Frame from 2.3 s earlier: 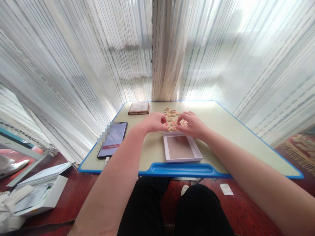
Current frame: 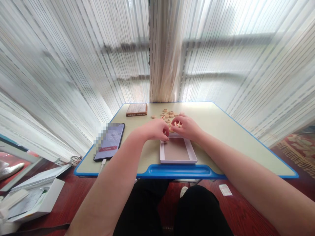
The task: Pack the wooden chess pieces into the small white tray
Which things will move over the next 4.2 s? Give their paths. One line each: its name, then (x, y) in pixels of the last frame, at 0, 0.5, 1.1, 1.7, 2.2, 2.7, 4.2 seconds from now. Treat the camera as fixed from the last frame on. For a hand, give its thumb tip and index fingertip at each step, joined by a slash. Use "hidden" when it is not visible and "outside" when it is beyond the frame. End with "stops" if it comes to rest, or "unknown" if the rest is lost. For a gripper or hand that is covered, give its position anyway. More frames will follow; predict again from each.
round wooden chess piece: hidden (172, 126) (173, 125) (166, 136) stops
left hand: (167, 140)/(167, 138) (166, 139)/(170, 137) (168, 137)/(168, 137) (165, 121)/(163, 123) stops
right hand: (172, 126)/(173, 125) (170, 128)/(171, 126) (172, 127)/(172, 126) (166, 137)/(164, 135) stops

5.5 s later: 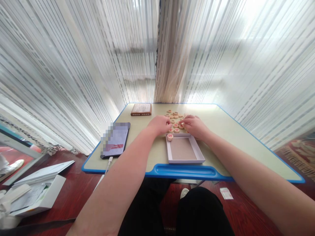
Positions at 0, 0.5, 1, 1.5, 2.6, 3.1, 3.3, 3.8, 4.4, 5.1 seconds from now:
round wooden chess piece: hidden hidden hidden hidden (178, 127) (183, 128) (179, 138) (173, 147) (172, 146) (170, 144)
left hand: (171, 125)/(169, 128) (173, 124)/(168, 130) (173, 123)/(167, 129) (172, 120)/(167, 127) (164, 117)/(162, 122) (164, 116)/(162, 122) (166, 117)/(163, 123) (167, 117)/(164, 123) stops
right hand: (186, 123)/(179, 124) (178, 127)/(175, 129) (176, 130)/(173, 131) (176, 125)/(174, 129) (177, 126)/(175, 127) (180, 128)/(181, 127) (178, 142)/(177, 139) (177, 150)/(171, 147) (174, 149)/(172, 149) (172, 145)/(170, 145)

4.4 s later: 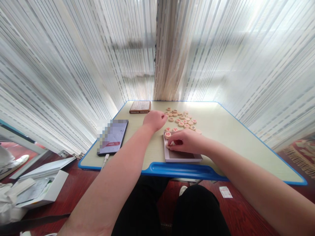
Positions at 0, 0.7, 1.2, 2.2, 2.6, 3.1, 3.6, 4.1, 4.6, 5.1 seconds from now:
left hand: (166, 115)/(162, 121) (167, 116)/(163, 122) (167, 117)/(163, 124) (167, 118)/(164, 124) (169, 117)/(165, 124) (169, 119)/(165, 124) (166, 120)/(166, 123) (166, 118)/(165, 120) (163, 119)/(164, 114) (164, 121)/(168, 121)
right hand: (171, 147)/(169, 147) (169, 143)/(167, 143) (171, 134)/(169, 133) (170, 134)/(168, 134) (171, 134)/(169, 135) (177, 121)/(175, 123) (185, 118)/(180, 118) (181, 120)/(177, 119) (185, 119)/(182, 117) (186, 111)/(182, 112)

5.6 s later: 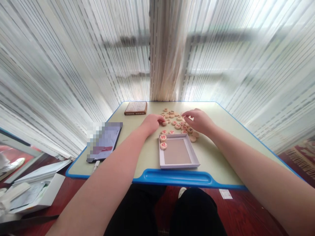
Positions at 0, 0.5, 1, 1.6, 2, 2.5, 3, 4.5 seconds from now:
left hand: (156, 123)/(164, 123) (157, 123)/(164, 125) (158, 123)/(167, 122) (155, 123)/(162, 123) (154, 123)/(162, 122) (156, 122)/(162, 123) (163, 121)/(164, 116) (162, 124)/(162, 118)
right hand: (186, 117)/(182, 117) (183, 119)/(179, 119) (178, 122)/(174, 122) (175, 135)/(178, 137) (173, 134)/(178, 136) (178, 126)/(176, 127) (189, 121)/(186, 123) (173, 126)/(174, 126)

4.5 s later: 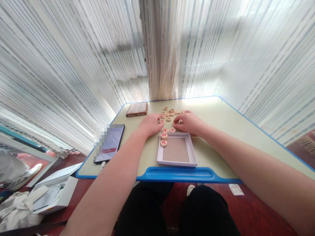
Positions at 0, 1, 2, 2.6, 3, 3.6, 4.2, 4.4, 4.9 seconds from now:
round wooden chess piece: (164, 136) (164, 136) hidden (164, 138) (164, 144) stops
round wooden chess piece: (164, 143) (164, 143) (164, 143) (164, 143) (162, 151) stops
round wooden chess piece: (161, 123) (164, 133) (162, 132) (163, 132) (163, 134) (166, 135) stops
round wooden chess piece: hidden hidden hidden hidden hidden (195, 118) (188, 121) stops
left hand: (162, 123)/(163, 117) (164, 140)/(168, 135) (166, 134)/(165, 135) (165, 135)/(165, 133) (163, 137)/(164, 133) (168, 135)/(168, 131) (166, 133)/(164, 134) (166, 126)/(164, 129) (156, 115)/(157, 120)
right hand: (174, 125)/(174, 124) (176, 123)/(174, 123) (174, 140)/(165, 137) (175, 139)/(165, 141) (176, 138)/(168, 142) (195, 117)/(197, 118) (191, 121)/(187, 122) (192, 124)/(188, 123) (193, 119)/(188, 116)

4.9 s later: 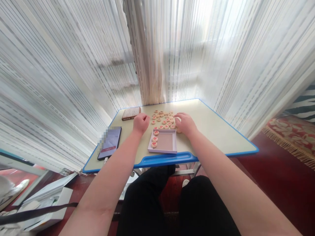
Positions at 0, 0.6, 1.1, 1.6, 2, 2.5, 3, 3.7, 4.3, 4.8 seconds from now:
round wooden chess piece: (176, 121) (174, 120) (161, 125) (162, 133) stops
left hand: (148, 116)/(149, 121) (145, 127)/(150, 120) (146, 120)/(151, 118) (149, 117)/(150, 117) (152, 117)/(152, 123) (155, 121)/(155, 124) (157, 119)/(157, 122) (162, 119)/(165, 125) (162, 120)/(164, 125) (160, 119)/(162, 122)
right hand: (177, 117)/(174, 116) (174, 120)/(173, 119) (159, 126)/(156, 123) (159, 132)/(158, 133) (159, 130)/(160, 133) (171, 117)/(166, 120) (171, 118)/(168, 120) (168, 123)/(166, 122) (171, 121)/(166, 122) (162, 125)/(164, 125)

